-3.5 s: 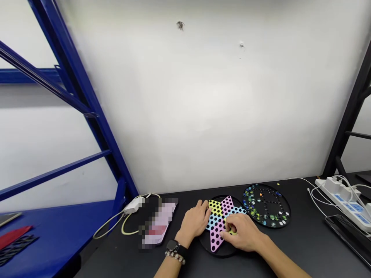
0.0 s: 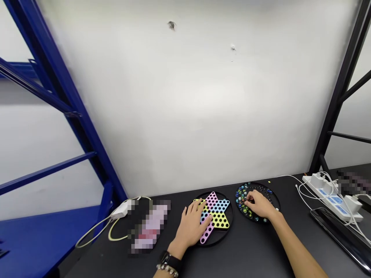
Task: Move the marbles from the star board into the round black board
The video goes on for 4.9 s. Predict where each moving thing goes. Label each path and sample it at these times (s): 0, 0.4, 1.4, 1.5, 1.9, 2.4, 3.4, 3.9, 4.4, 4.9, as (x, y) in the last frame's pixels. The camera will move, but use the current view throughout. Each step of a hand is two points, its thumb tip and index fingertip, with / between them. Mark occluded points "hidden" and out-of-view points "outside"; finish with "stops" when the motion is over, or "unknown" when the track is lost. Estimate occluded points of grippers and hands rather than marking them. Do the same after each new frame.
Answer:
right hand: (247, 201)/(249, 202) (247, 204)/(248, 205) (253, 182)/(254, 188) (253, 182)/(253, 188) (246, 200)/(252, 205) (245, 201)/(250, 207) (241, 199)/(240, 200) (242, 201)/(241, 200) (244, 191)/(246, 194) (249, 184)/(248, 189)

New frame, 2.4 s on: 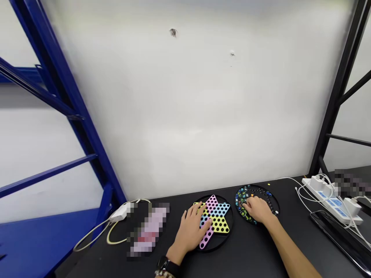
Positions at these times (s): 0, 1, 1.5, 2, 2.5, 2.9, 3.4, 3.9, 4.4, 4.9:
bunch of red marbles: hidden hidden hidden hidden (252, 199) (233, 204) (232, 209) (231, 214) (230, 219) (230, 219)
right hand: (244, 203)/(249, 210) (240, 202)/(240, 203) (241, 203)/(241, 203) (244, 194)/(246, 197) (249, 186)/(247, 191) (226, 197)/(232, 208) (220, 212)/(222, 218) (224, 212)/(224, 216) (250, 197)/(245, 190) (248, 193)/(246, 190)

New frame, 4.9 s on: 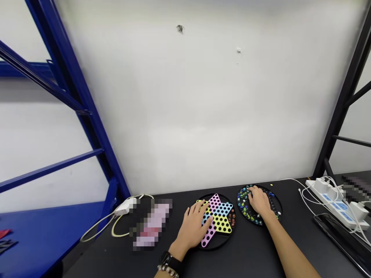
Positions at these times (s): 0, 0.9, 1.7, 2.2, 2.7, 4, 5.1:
bunch of white marbles: hidden hidden (255, 188) (254, 190) (253, 191) (264, 201) (232, 191)
right hand: (250, 193)/(248, 190) (256, 183)/(254, 186) (253, 182)/(251, 185) (240, 198)/(240, 202) (248, 183)/(245, 187) (260, 197)/(265, 208) (227, 189)/(229, 196)

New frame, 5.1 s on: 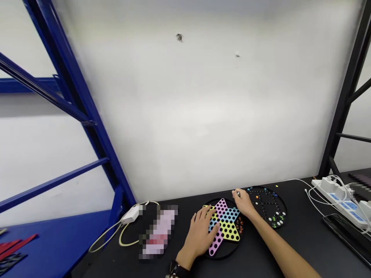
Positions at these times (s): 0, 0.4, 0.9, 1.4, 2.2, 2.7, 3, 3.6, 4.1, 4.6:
bunch of white marbles: (238, 194) hidden hidden hidden (230, 203) stops
right hand: (233, 191)/(235, 199) (226, 199)/(225, 201) (228, 204)/(223, 203) (222, 193)/(224, 198) (248, 193)/(244, 190) (243, 194)/(239, 193) (243, 195)/(241, 195) (246, 197)/(245, 197) (263, 180)/(263, 184) unknown

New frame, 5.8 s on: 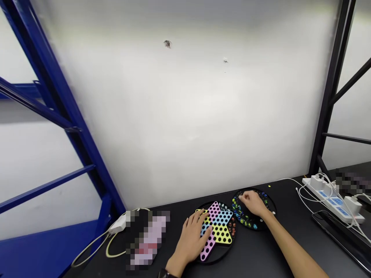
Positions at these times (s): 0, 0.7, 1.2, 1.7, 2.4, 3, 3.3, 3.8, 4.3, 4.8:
right hand: (241, 196)/(245, 203) (244, 202)/(247, 208) (250, 213)/(252, 212) (247, 207)/(255, 209) (253, 232)/(262, 220) (248, 192)/(253, 203) (238, 200)/(241, 207) (236, 195)/(238, 203) (210, 227)/(219, 236) (202, 255)/(205, 254)

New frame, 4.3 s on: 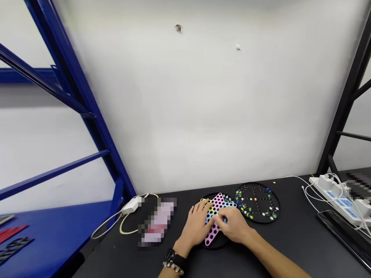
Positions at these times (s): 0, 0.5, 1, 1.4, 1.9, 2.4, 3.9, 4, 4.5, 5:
right hand: (214, 216)/(222, 225) (205, 241)/(208, 240) (206, 243)/(208, 238) (228, 203)/(227, 202) (241, 198)/(238, 196) (241, 198)/(238, 197) (246, 186)/(247, 190) (252, 182)/(250, 186) (239, 208)/(244, 206) (238, 206)/(241, 208)

